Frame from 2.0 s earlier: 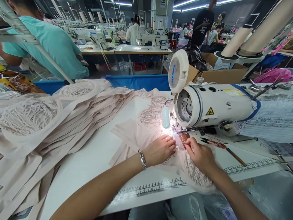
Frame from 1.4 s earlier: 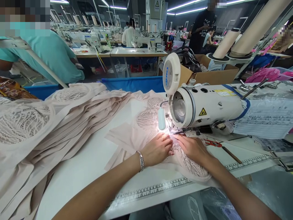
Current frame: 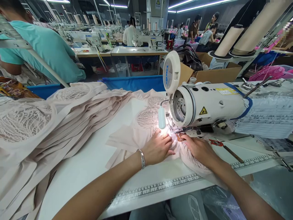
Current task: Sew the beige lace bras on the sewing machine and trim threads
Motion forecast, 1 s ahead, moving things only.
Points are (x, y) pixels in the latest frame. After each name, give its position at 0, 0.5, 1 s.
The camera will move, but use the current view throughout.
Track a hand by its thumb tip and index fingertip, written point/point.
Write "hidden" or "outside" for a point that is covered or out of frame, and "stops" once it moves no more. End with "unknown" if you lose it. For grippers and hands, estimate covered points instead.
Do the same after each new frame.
right hand: (186, 142)/(183, 140) (187, 141)/(174, 136) (185, 142)/(182, 136)

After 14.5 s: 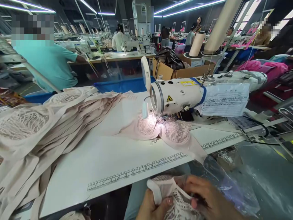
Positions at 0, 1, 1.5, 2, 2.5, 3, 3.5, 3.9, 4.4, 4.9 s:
beige lace bra: (176, 200) outside (164, 214) outside outside (172, 216) (166, 195) (166, 214) (165, 193) (170, 199)
red and black thread snips: hidden (177, 208) (184, 181) (183, 176) (184, 179) (191, 203) (185, 202) (196, 201) (199, 189) (209, 186)
right hand: (188, 199)/(190, 207) (172, 218)/outside (173, 185)/(185, 193) (175, 182)/(183, 193) (175, 188)/(183, 194) (176, 207)/(191, 216) (176, 188)/(173, 192) (184, 206)/(191, 219) (185, 182)/(190, 187) (191, 190)/(196, 197)

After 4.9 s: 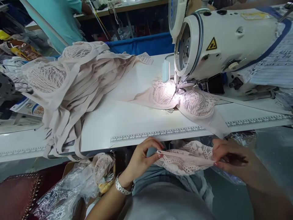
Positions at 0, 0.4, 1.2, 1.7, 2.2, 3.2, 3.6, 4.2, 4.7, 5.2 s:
red and black thread snips: (234, 159) (201, 161) (206, 154) (202, 156) (200, 155) (197, 152) (197, 154) (201, 152) (201, 151) (198, 150)
left hand: (165, 159)/(163, 152) (184, 161)/(181, 164) (179, 155)/(174, 159) (189, 158)/(185, 158) (187, 151)/(186, 155) (187, 149)/(184, 152) (187, 148)/(179, 146) (190, 154)/(183, 153) (187, 150)/(186, 152) (185, 152)/(186, 153)
right hand: (209, 159)/(213, 166) (185, 160)/(188, 159) (192, 151)/(197, 157) (188, 151)/(189, 153) (193, 149)/(188, 156) (185, 152)/(188, 154) (184, 153)/(191, 156) (185, 147)/(188, 154) (192, 149)/(188, 152) (185, 148)/(186, 152)

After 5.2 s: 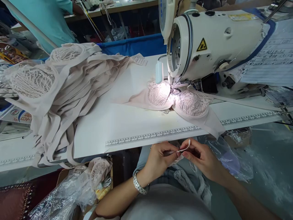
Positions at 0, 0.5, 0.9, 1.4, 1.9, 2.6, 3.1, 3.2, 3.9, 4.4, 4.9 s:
beige lace bra: (179, 160) (179, 159) (179, 160) (178, 162) (177, 159) (165, 169) (126, 154) (126, 154) (124, 155) (124, 154) (135, 163)
red and black thread snips: (195, 151) (195, 148) (196, 153) (239, 162) (228, 148) (184, 174) (155, 142) (148, 141) (147, 142) (156, 146) (164, 160)
left hand: (181, 153)/(182, 155) (182, 153)/(181, 146) (181, 154)/(178, 146) (152, 156)/(153, 156) (155, 156)/(153, 156) (159, 174)/(159, 174) (97, 150)/(101, 150) (97, 147)/(101, 145) (101, 145)/(100, 145) (101, 144)/(101, 144) (119, 163)/(118, 165)
right hand: (181, 150)/(183, 153) (186, 146)/(187, 153) (183, 149)/(184, 155) (215, 153)/(213, 155) (207, 142)/(207, 145) (177, 158)/(172, 163) (154, 140)/(150, 143) (152, 138)/(147, 139) (152, 133)/(147, 136) (161, 138)/(152, 137) (162, 148)/(162, 151)

